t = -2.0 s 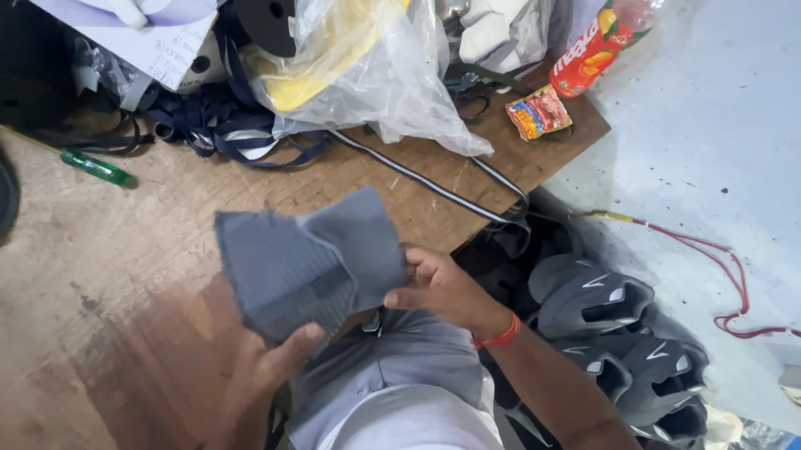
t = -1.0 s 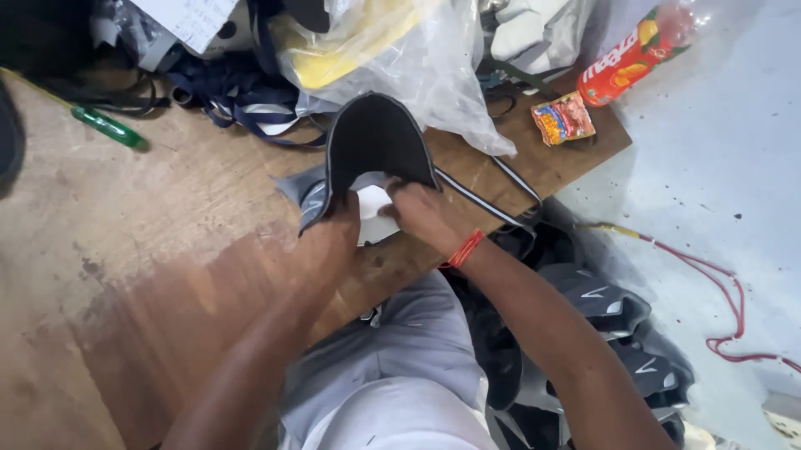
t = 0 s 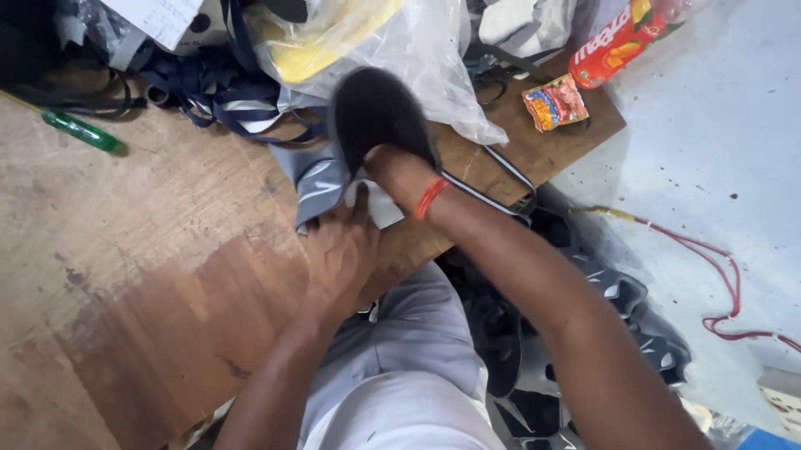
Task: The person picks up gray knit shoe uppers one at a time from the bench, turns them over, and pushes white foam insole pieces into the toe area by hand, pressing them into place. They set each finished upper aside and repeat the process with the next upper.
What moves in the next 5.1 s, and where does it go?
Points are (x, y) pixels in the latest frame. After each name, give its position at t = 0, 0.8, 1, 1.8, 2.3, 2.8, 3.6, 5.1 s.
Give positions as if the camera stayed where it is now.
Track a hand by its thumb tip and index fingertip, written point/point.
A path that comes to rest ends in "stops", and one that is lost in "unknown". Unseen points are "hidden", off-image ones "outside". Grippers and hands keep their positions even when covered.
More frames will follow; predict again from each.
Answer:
gray knit shoe upper: (357, 153) (363, 149) (360, 168) (365, 203) (374, 210) (354, 158) (355, 202) (379, 197)
white foam piece: (378, 202) (382, 216) (379, 225) hidden hidden (348, 219) (356, 235) hidden
left hand: (371, 227)/(359, 202) (372, 231)/(361, 200) (369, 230)/(360, 206) (368, 240)/(369, 220) (359, 227)/(361, 211) (330, 201)/(329, 195) (348, 211)/(350, 206) (340, 222)/(340, 216)
right hand: (374, 181)/(372, 179) (356, 196)/(363, 184) (355, 196)/(352, 194) (374, 213)/(366, 190) (379, 226)/(376, 197) (391, 226)/(364, 203) (370, 234)/(359, 203) (398, 208)/(388, 185)

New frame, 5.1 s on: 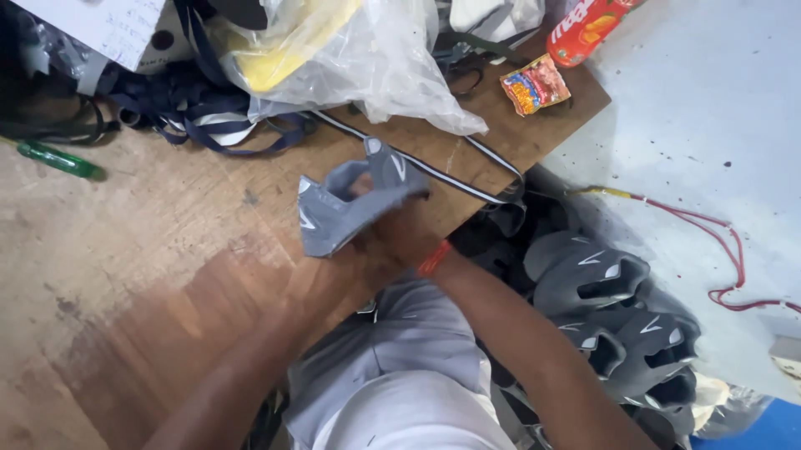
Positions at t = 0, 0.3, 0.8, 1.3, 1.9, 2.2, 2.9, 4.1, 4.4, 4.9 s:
gray knit shoe upper: (357, 200) (363, 186) (295, 184) (304, 204) (312, 210) (314, 224) (309, 219) (304, 205) (294, 206) (310, 220)
left hand: (319, 229)/(320, 223) (348, 188)/(349, 180) (304, 202)/(306, 194) (307, 205)/(309, 183) (333, 207)/(331, 189) (333, 214)/(322, 181) (330, 216)/(317, 180) (324, 200)/(322, 177) (315, 197)/(318, 173) (322, 210)/(314, 187)
right hand: (377, 211)/(365, 187) (387, 206)/(379, 191) (337, 226)/(338, 194) (356, 200)/(353, 192) (358, 220)/(351, 202) (360, 215)/(352, 204) (354, 220)/(351, 213) (358, 211)/(346, 192) (366, 215)/(346, 202) (361, 239)/(351, 219)

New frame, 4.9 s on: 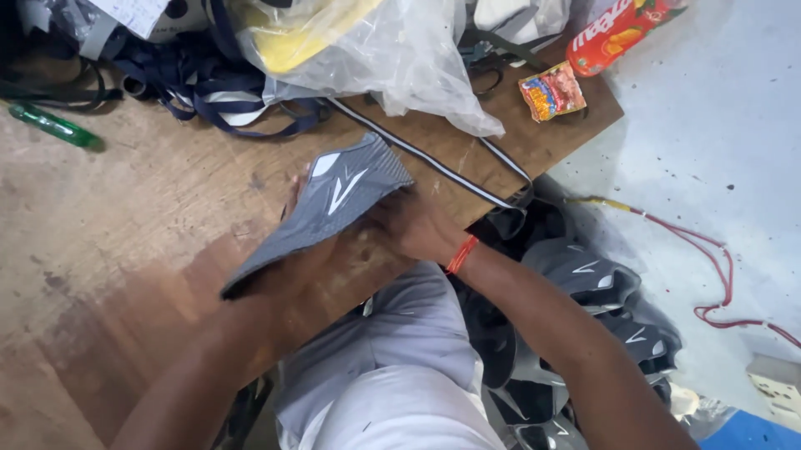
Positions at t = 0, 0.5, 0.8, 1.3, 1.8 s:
gray knit shoe upper: (325, 206) (322, 203) (334, 195) (309, 210) (368, 169)
left hand: (338, 198)/(332, 173) (323, 220)/(320, 185) (377, 261)/(359, 221) (366, 245)/(362, 209) (321, 198)/(330, 178)
right hand: (376, 230)/(367, 210) (355, 250)/(347, 216) (344, 228)/(336, 209) (367, 174)/(344, 153) (362, 187)/(344, 169)

